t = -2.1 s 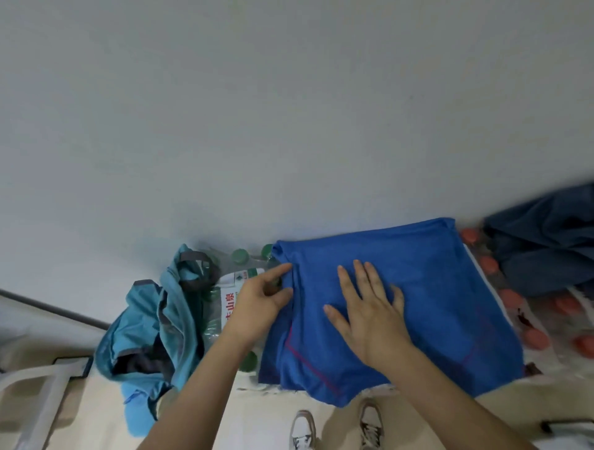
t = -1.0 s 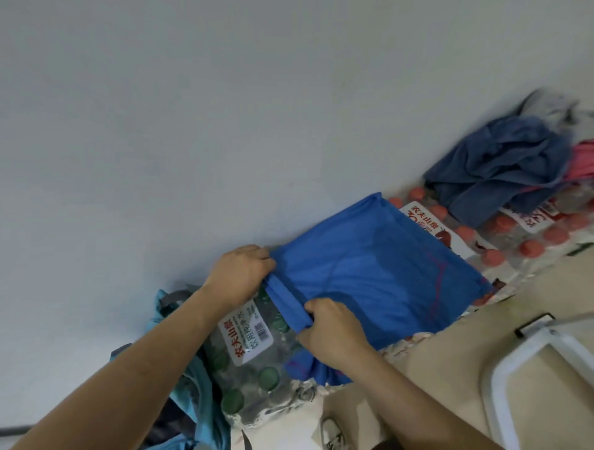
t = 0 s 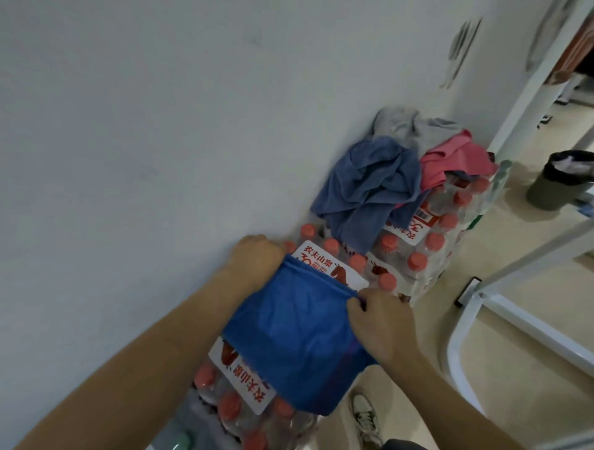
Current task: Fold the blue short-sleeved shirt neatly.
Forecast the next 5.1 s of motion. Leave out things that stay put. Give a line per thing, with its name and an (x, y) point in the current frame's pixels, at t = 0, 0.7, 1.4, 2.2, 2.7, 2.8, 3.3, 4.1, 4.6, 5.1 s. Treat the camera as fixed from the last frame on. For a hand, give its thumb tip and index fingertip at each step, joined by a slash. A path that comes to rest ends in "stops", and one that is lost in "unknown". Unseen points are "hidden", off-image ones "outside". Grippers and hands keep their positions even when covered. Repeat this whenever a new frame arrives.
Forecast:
bright blue short-sleeved shirt: (299, 334) (306, 327) (318, 328) (272, 343) (256, 349) (268, 334) (263, 338) (253, 347) stops
left hand: (275, 254)/(287, 243) (285, 254)/(293, 245) (280, 289)/(290, 275) (179, 370)/(189, 357) (156, 365)/(142, 361) (164, 365)/(158, 357) (161, 373)/(158, 373) (353, 328)/(343, 310) (355, 331)/(356, 307) (360, 337)/(343, 303)
right hand: (356, 293)/(362, 317) (351, 288)/(356, 278) (348, 299)/(352, 286) (286, 274)/(290, 271) (242, 312)/(232, 284) (221, 377)/(211, 339) (216, 393)/(214, 356) (321, 273)/(316, 266) (308, 278)/(308, 278) (291, 289)/(303, 272)

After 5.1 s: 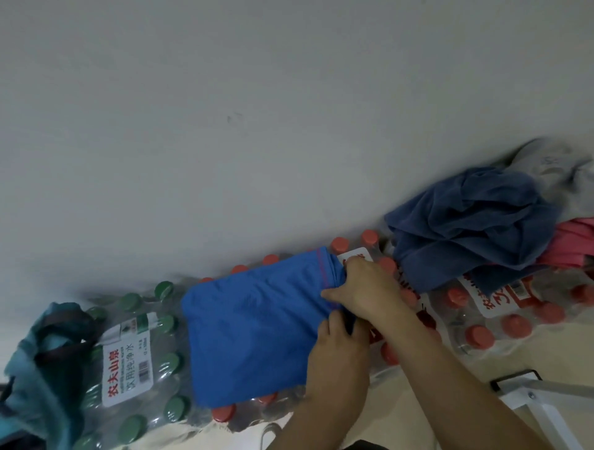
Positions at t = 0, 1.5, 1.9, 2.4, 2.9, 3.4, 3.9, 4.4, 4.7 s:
bright blue short-sleeved shirt: (263, 325) (202, 338) (210, 339) (212, 344) (215, 355) (266, 337) (245, 332) (229, 334) (222, 347)
left hand: (367, 374)/(368, 331) (211, 339)/(167, 290) (208, 302)/(194, 254) (183, 328)/(176, 276) (199, 333)/(234, 287) (253, 319)/(261, 268) (217, 332)/(197, 310) (198, 353)/(168, 310) (194, 371)/(194, 355)
right hand: (321, 289)/(342, 278) (214, 406)/(207, 314) (236, 377)/(231, 351) (229, 362)/(254, 339) (241, 360)/(243, 358) (295, 303)/(281, 284) (280, 288)/(269, 264) (212, 360)/(206, 325) (215, 358)/(203, 328)

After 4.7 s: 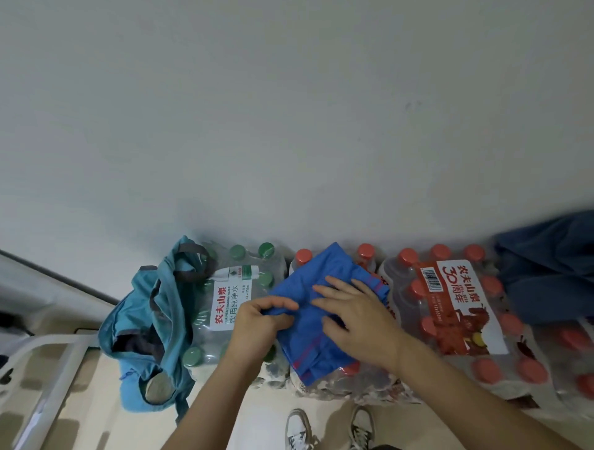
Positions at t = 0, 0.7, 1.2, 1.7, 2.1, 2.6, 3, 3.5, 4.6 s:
bright blue short-sleeved shirt: (323, 311) (336, 291) (331, 315) (329, 312) (328, 313) (322, 312) (324, 307) (303, 289) (275, 257)
left hand: (292, 324)/(298, 309) (291, 338)/(307, 317) (294, 347)/(307, 336) (295, 286)/(288, 311) (291, 277)/(283, 282) (315, 345)/(325, 302) (301, 320)/(309, 294) (275, 286)/(253, 261) (216, 255)/(216, 233)
right hand: (323, 316)/(305, 289) (319, 364)/(311, 339) (347, 377)/(326, 338) (339, 297)/(343, 298) (347, 286)/(356, 308) (334, 313)/(330, 294) (348, 326)/(334, 299) (329, 277)/(340, 259) (252, 298)/(246, 277)

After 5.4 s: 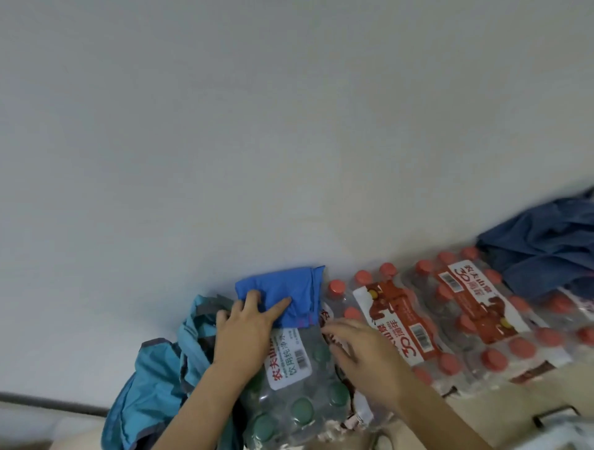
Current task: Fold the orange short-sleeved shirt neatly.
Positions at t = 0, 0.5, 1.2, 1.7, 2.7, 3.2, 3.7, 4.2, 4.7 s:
bright blue short-sleeved shirt: (283, 295) (267, 280) stops
left hand: (268, 341)/(284, 303) (347, 303)/(363, 292) outside outside outside outside outside outside outside
right hand: (329, 341)/(316, 323) (496, 350)/(490, 340) outside outside outside outside outside outside outside

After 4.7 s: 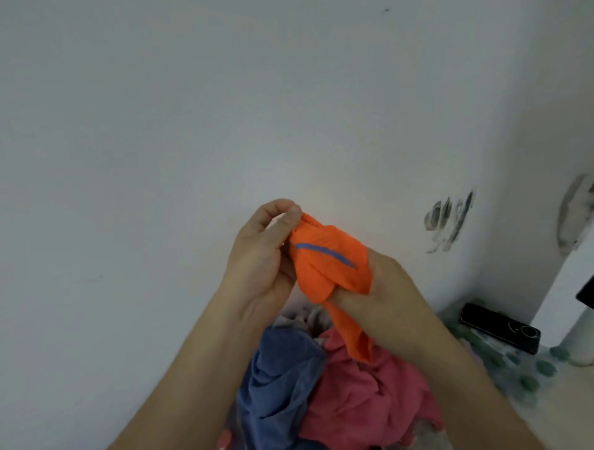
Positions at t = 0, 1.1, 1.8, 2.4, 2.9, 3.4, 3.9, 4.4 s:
orange short-sleeved shirt: (329, 269) hidden hidden hidden hidden hidden outside outside
left hand: (302, 209)/(297, 208) outside unknown

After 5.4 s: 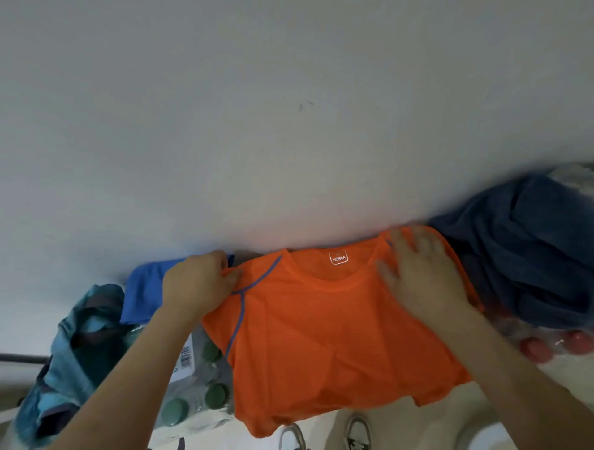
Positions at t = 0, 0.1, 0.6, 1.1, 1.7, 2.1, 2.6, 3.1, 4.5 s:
orange short-sleeved shirt: (329, 329) (330, 330) (317, 329) (315, 324) (320, 327) (325, 334) (336, 337) (323, 330) (337, 330)
left hand: (240, 262)/(220, 274) (240, 270)/(212, 284) (212, 257)/(191, 271) (409, 350)/(410, 308) (438, 354)/(437, 312) (515, 345)/(477, 279) (441, 267)/(455, 275) (399, 282)/(399, 238) (447, 297)/(439, 295)
right hand: (379, 260)/(397, 231) (348, 286)/(374, 249) (340, 273)/(365, 234) (459, 278)/(445, 258) (459, 268)/(459, 282) (482, 224)/(481, 222) (473, 221)/(458, 222) (424, 268)/(424, 232) (499, 334)/(485, 330)

